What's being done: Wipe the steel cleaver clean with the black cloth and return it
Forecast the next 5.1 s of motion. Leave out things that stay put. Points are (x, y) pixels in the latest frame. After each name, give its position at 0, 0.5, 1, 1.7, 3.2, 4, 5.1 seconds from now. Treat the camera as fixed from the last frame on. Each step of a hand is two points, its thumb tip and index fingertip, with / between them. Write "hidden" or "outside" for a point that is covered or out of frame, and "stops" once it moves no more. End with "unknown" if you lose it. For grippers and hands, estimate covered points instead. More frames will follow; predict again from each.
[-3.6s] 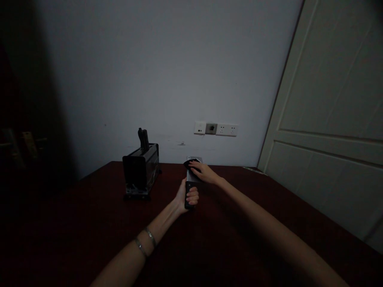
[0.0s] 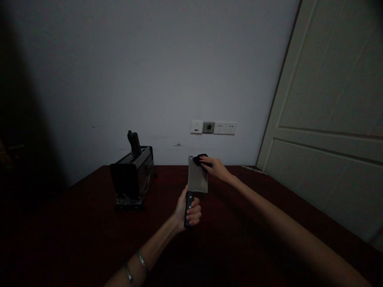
steel cleaver with black handle: (196, 186) (194, 185) (192, 183) (189, 186) (185, 184) (186, 186) (189, 185)
black cloth with white edge: (201, 160) (199, 169) (194, 177) (192, 185) (187, 183) (185, 181) (196, 172)
left hand: (189, 186)/(190, 206) (187, 186)/(189, 205) (186, 185)/(187, 204) (185, 185)/(185, 203) stops
right hand: (201, 166)/(197, 162) (201, 176)/(195, 172) (197, 184)/(190, 180) (195, 191)/(188, 187) (189, 189)/(183, 186) (186, 186)/(180, 183) (198, 176)/(194, 172)

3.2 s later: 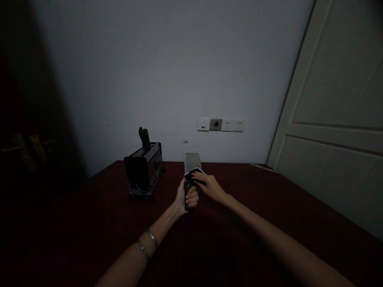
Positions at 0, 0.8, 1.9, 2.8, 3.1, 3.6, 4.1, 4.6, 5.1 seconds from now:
steel cleaver with black handle: (191, 177) (192, 178) (195, 178) (197, 174) (200, 175) (198, 176) (201, 177) (201, 175) (202, 173)
black cloth with white edge: (193, 175) (191, 174) (202, 166) (206, 166) (205, 171) (203, 173) (200, 174) (201, 173) (203, 171)
left hand: (187, 177)/(188, 192) (188, 178)/(189, 194) (190, 178)/(190, 193) (199, 181)/(193, 187) (202, 185)/(196, 190) (203, 186)/(195, 191) (205, 189)/(197, 194) stops
right hand: (195, 181)/(190, 178) (192, 179)/(187, 176) (203, 169)/(200, 166) (205, 164)/(204, 163) (204, 171)/(202, 169) (200, 177)/(201, 173) (196, 178)/(198, 174) (197, 178)/(199, 174) (199, 177)/(201, 173)

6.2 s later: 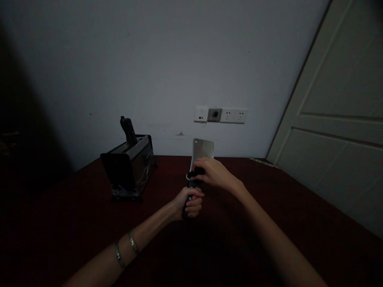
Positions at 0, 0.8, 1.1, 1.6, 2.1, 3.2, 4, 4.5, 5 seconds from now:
black cloth with white edge: (196, 172) (211, 154) (225, 147) (231, 147) (230, 148) (204, 170) (200, 173) (200, 174) (204, 174)
left hand: (203, 195)/(191, 198) (204, 196)/(193, 199) (198, 186)/(196, 194) (191, 176)/(197, 183) (195, 176)/(198, 183) (204, 184)/(201, 188) stops
right hand: (192, 177)/(195, 173) (205, 152)/(208, 150) (218, 142)/(221, 142) (223, 141)/(225, 142) (223, 141)/(225, 143) (199, 174)/(198, 169) (197, 177)/(199, 174) (197, 178)/(198, 174) (199, 178)/(202, 175)

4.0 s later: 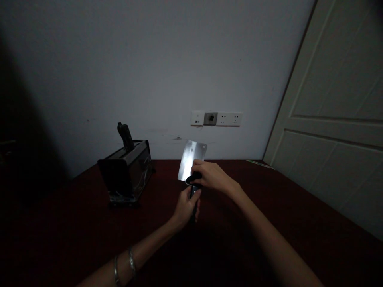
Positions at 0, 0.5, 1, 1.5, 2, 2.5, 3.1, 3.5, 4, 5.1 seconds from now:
steel cleaver with black handle: (191, 171) (191, 172) (190, 171) (189, 171) (187, 171) (186, 171) (185, 171) (186, 170) (191, 171) (191, 182)
black cloth with white edge: (194, 177) (195, 177) (198, 177) (198, 177) (206, 165) (210, 165) (211, 196) (214, 203) stops
left hand: (202, 190)/(199, 195) (201, 190)/(198, 196) (202, 189)/(199, 195) (201, 189)/(197, 195) (198, 186)/(195, 193) (197, 186)/(194, 193) (196, 185)/(195, 190) (196, 183)/(195, 188) (201, 184)/(200, 188) unknown
right hand: (194, 181)/(196, 177) (194, 181)/(196, 178) (196, 181)/(199, 178) (197, 181)/(198, 178) (201, 166)/(203, 163) (211, 165)/(209, 162) (208, 199)/(203, 193) (204, 205)/(201, 192) (212, 213)/(204, 194) (202, 213)/(194, 199)

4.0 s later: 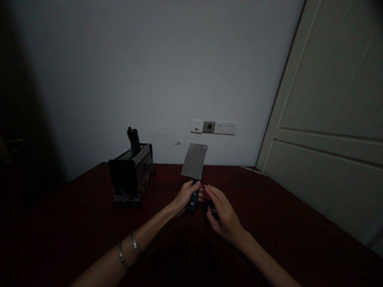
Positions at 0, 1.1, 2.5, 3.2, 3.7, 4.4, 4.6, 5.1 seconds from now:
steel cleaver with black handle: (194, 171) (195, 180) (192, 179) (171, 191) (130, 146) (107, 116) (109, 119) (113, 122)
right hand: (211, 208)/(206, 190) (204, 207)/(198, 193) (188, 133)/(191, 139) (163, 139)/(164, 132) (171, 173)/(169, 172) (171, 199)/(171, 194) stops

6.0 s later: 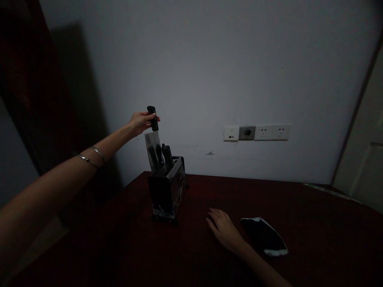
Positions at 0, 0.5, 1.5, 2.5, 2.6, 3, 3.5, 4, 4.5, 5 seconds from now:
steel cleaver with black handle: (154, 143) (155, 144) (154, 144) (155, 144) (155, 145) (156, 148) (157, 154) (157, 159) (159, 163) (160, 167)
left hand: (156, 115)/(156, 114) (156, 116)/(157, 116) (155, 117)/(156, 116) (156, 117)/(157, 117) (156, 118)/(157, 117) (157, 122)/(158, 121) (159, 128)/(159, 127) (160, 134)/(160, 132) (161, 140)/(161, 138) (161, 147)/(163, 145)

